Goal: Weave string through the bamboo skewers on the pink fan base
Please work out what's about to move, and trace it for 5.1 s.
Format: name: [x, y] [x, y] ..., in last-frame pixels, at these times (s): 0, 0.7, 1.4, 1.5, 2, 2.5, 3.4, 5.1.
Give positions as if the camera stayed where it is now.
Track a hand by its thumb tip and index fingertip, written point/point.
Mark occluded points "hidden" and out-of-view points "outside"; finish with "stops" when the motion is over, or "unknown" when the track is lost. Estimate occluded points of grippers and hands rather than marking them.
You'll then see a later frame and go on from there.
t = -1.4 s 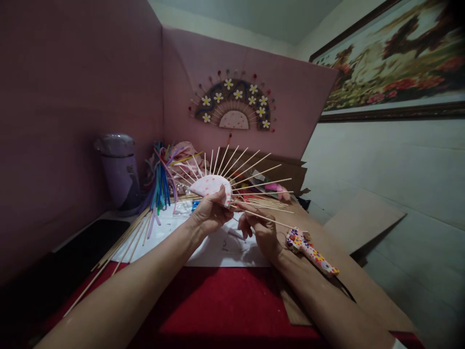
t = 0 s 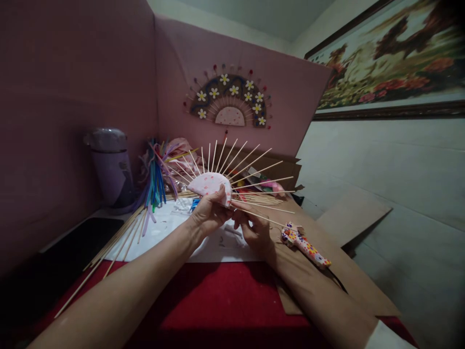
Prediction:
pink fan base with bamboo skewers: [211, 186] [211, 187] [217, 189] [217, 189] [219, 189] [222, 186] [224, 189] [225, 193]
thin brown string: [230, 231] [230, 230] [233, 232] [234, 232] [240, 228] [239, 225] [246, 228] [253, 219]
left hand: [226, 184]/[230, 196] [225, 184]/[233, 198] [232, 191]/[236, 199] [233, 191]/[236, 199] [232, 190]/[234, 197] [232, 189]/[231, 195] [235, 193]/[233, 197] [230, 206]/[233, 207]
right hand: [238, 217]/[231, 203] [234, 207]/[234, 204] [238, 204]/[236, 204] [239, 205]/[236, 202] [295, 269]/[282, 237] [242, 205]/[235, 202] [293, 273]/[277, 248] [267, 195]/[268, 197]

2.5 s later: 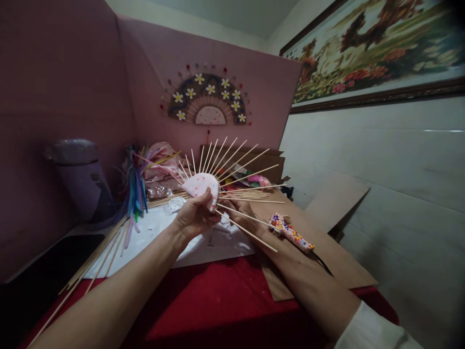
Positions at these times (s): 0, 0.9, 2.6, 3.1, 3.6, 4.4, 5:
pink fan base with bamboo skewers: [203, 188] [206, 191] [206, 195] [204, 199] [204, 198] [214, 209] [194, 191]
thin brown string: [222, 225] [227, 227] [241, 217] hidden hidden [194, 181] [231, 220]
left hand: [213, 189]/[213, 196] [217, 194]/[216, 197] [212, 207]/[216, 207] [212, 210]/[216, 212] [209, 207]/[210, 214] [218, 228]/[224, 222] [204, 202]/[208, 204]
right hand: [224, 205]/[218, 202] [274, 263]/[257, 242] [252, 191]/[253, 193] unknown

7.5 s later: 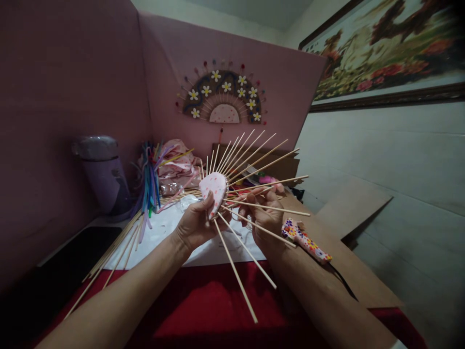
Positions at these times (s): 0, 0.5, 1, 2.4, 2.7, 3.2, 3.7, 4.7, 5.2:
single thin weaving stick: [254, 193] [256, 193] [262, 198] [258, 193] [264, 197] [264, 198] [263, 196] [265, 200] [262, 195]
left hand: [216, 193]/[221, 201] [217, 193]/[222, 200] [215, 189]/[217, 202] [211, 189]/[214, 198] [212, 190]/[216, 204] [214, 189]/[218, 206] [213, 189]/[218, 203] [213, 191]/[220, 204] [210, 188]/[215, 208]
right hand: [249, 193]/[254, 195] [252, 193]/[257, 195] [234, 201]/[231, 203] [257, 190]/[254, 196] [253, 193]/[251, 197] [253, 193]/[251, 197] [254, 192]/[254, 197] [256, 192]/[255, 197] [260, 191]/[260, 195]

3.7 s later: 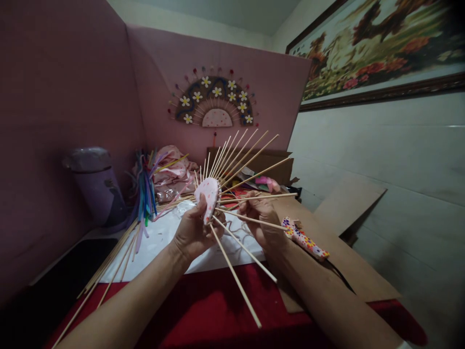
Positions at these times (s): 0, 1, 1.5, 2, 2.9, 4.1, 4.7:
thin brown string: [234, 231] [235, 231] [236, 229] [235, 227] [230, 232] [227, 237] [232, 230]
right hand: [248, 195]/[248, 199] [249, 195]/[249, 199] [253, 193]/[253, 197] [256, 190]/[254, 197] [228, 230]/[220, 217] [232, 230]/[216, 221] [270, 192]/[252, 201]

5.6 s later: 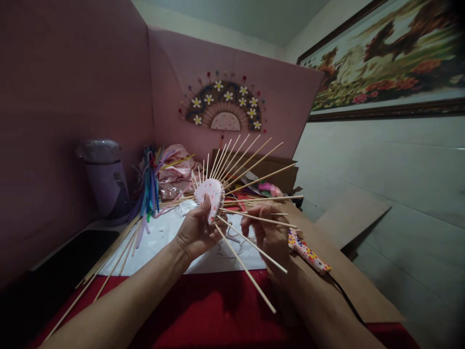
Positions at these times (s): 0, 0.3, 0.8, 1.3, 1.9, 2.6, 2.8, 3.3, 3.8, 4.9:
single thin weaving stick: [258, 214] [257, 216] [259, 220] [257, 218] [265, 226] [262, 231] [268, 225] [258, 217] [267, 223] [261, 226]
right hand: [265, 207]/[252, 213] [261, 210]/[248, 215] [259, 215]/[248, 222] [255, 214]/[245, 221] [263, 222]/[249, 224] [249, 227]/[240, 226] [256, 222]/[249, 222] [254, 214]/[249, 218] [251, 218]/[246, 220] [251, 223]/[243, 225]

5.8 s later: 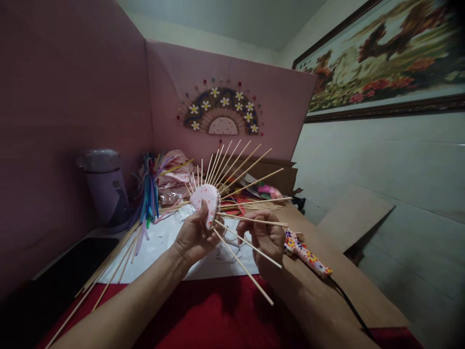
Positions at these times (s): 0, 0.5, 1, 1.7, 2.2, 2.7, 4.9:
pink fan base with bamboo skewers: [206, 202] [208, 202] [209, 204] [211, 204] [213, 206] [217, 209] [221, 212]
thin brown string: [230, 242] [229, 241] [230, 242] [231, 241] [232, 241] [235, 241] [240, 230]
single thin weaving stick: [254, 221] [251, 218] [252, 219] [252, 216] [253, 215] [253, 210] [262, 204]
left hand: [209, 201]/[213, 213] [209, 201]/[214, 215] [211, 203]/[216, 214] [212, 203]/[218, 216] [216, 205]/[221, 217] [219, 207]/[224, 220] [231, 218]/[228, 222]
right hand: [257, 219]/[250, 222] [250, 214]/[244, 220] [252, 213]/[244, 221] [252, 212]/[244, 218] [252, 211]/[249, 216] [251, 206]/[249, 214] [258, 202]/[256, 211]

